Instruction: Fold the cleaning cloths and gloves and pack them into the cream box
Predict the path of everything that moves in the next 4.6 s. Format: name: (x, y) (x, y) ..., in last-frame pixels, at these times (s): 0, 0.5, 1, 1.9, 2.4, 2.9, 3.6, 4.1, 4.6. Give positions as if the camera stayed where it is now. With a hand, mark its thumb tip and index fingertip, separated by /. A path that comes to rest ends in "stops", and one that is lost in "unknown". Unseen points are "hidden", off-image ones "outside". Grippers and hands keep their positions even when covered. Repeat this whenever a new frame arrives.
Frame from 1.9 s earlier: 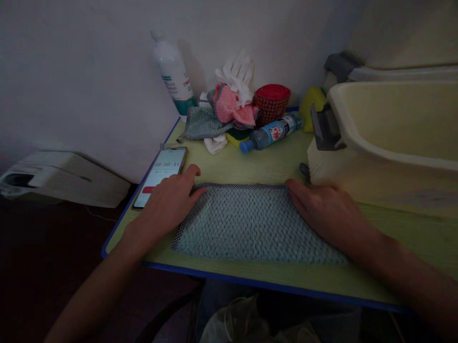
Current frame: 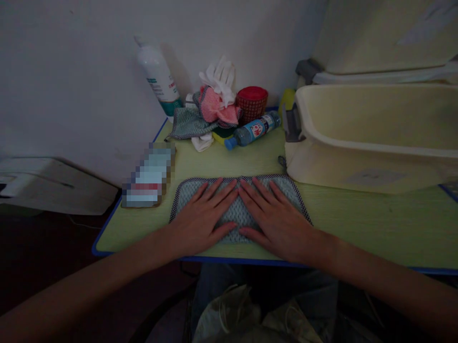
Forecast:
gray-green woven cleaning cloth: (239, 208) (238, 209) (235, 206) (227, 203) (230, 205) (201, 233) (234, 216) (238, 213) (239, 214)
left hand: (234, 222)/(240, 192) (218, 218)/(220, 187) (215, 219)/(217, 188) (216, 247)/(210, 207) (192, 255)/(211, 223) (127, 242)/(162, 245) (255, 200)/(256, 202) (260, 196)/(262, 197) (262, 200)/(264, 193)
right hand: (238, 229)/(238, 192) (257, 223)/(254, 188) (260, 214)/(252, 185) (246, 181)/(237, 175) (223, 285)/(214, 228) (273, 257)/(259, 226) (290, 236)/(273, 231) (298, 236)/(283, 233) (301, 241)/(285, 235)

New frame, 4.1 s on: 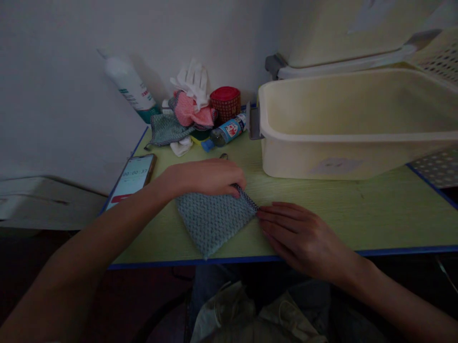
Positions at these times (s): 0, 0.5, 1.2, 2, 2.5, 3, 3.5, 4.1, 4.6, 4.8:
gray-green woven cleaning cloth: (215, 213) (217, 214) (218, 211) (218, 210) (217, 210) (215, 207) (215, 207) (214, 200) (198, 207) (200, 201)
left hand: (236, 194)/(239, 195) (239, 198)/(242, 190) (235, 224)/(241, 190) (237, 238)/(239, 195) (230, 265)/(236, 196) (212, 250)/(214, 230) (198, 259)/(217, 230) (171, 220)/(192, 198) (183, 190)/(189, 179) (233, 215)/(226, 205)
right hand: (268, 230)/(257, 229) (270, 234)/(258, 230) (259, 236)/(247, 223) (261, 235)/(247, 225) (262, 234)/(246, 225) (260, 234)/(246, 223) (260, 235)/(246, 224) (225, 276)/(217, 252) (219, 242)/(214, 238) (243, 200)/(237, 203)

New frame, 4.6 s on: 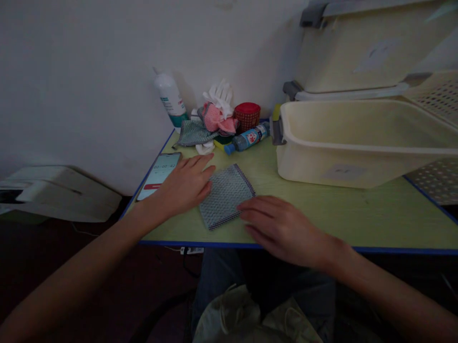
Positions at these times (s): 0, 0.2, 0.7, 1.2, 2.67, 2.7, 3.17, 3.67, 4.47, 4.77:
left hand: (211, 182)/(214, 174) (252, 207)/(245, 200) (248, 200)/(247, 203) (246, 196)/(245, 201) (249, 187)/(239, 193) (249, 187)/(239, 193) (246, 184)/(238, 189) unknown
right hand: (246, 224)/(239, 222) (264, 193)/(258, 196) (263, 186)/(259, 192) (267, 183)/(264, 191) (265, 194)/(258, 197) (265, 194)/(258, 197) (263, 198)/(252, 205) (252, 212)/(240, 202) (270, 191)/(262, 197) (265, 187)/(273, 201)

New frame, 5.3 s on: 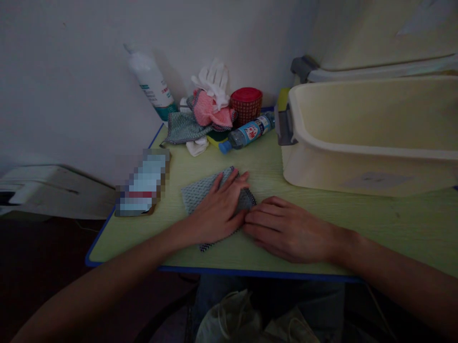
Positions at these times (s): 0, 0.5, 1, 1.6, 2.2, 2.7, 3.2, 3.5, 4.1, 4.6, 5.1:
gray-green woven cleaning cloth: (218, 203) (225, 214) (242, 240) (239, 197) (234, 185) (236, 177) (232, 175) (234, 174) (234, 182) stops
left hand: (244, 210)/(251, 192) (215, 223)/(226, 194) (217, 270)/(236, 231) (208, 198)/(214, 198) (212, 167)/(224, 167) (215, 172)/(218, 171) (209, 173)/(205, 166) (207, 172)/(208, 165) (202, 177)/(196, 180) (202, 174)/(205, 179) (202, 172)/(213, 161)
right hand: (254, 234)/(245, 230) (256, 266)/(243, 235) (270, 265)/(259, 253) (268, 182)/(268, 199) (251, 182)/(245, 171) (256, 175)/(250, 172) (253, 177)/(252, 177) (254, 177)/(255, 177) (257, 179)/(254, 177) (268, 184)/(259, 185) (267, 184)/(258, 183)

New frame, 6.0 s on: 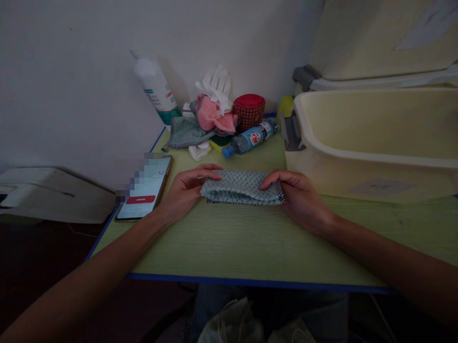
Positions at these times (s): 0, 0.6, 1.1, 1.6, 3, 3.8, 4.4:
gray-green woven cleaning cloth: (241, 188) (239, 187) (240, 188) (245, 182) (246, 190) (235, 206) (235, 200)
left hand: (220, 189)/(218, 178) (213, 181)/(212, 183) (206, 179)/(211, 189) (222, 189)/(215, 161) (226, 215)/(230, 203) (233, 251)/(250, 211) (239, 269)/(252, 215)
right hand: (268, 185)/(264, 188) (264, 181)/(262, 178) (273, 172)/(266, 184) (263, 191)/(267, 175) (269, 178)/(260, 179) (246, 216)/(234, 180) (243, 223)/(236, 184)

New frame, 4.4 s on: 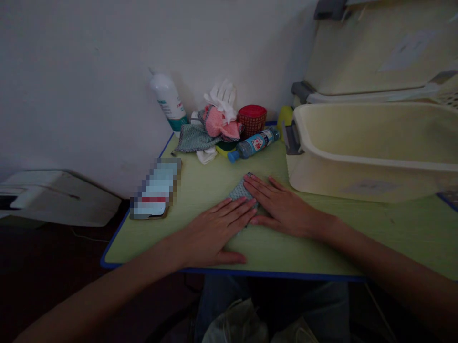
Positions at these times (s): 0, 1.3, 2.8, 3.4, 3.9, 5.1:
gray-green woven cleaning cloth: (240, 200) (243, 203) (338, 149) (317, 167) (309, 170) (307, 168)
left hand: (245, 263)/(256, 214) (245, 188)/(243, 163) (323, 172)/(295, 144) (321, 176)/(306, 161) (320, 178)/(306, 167) (318, 178)/(308, 166)
right hand: (249, 221)/(241, 185) (255, 203)/(253, 187) (356, 149)/(323, 129) (331, 173)/(306, 150) (324, 173)/(302, 155) (325, 186)/(314, 171)

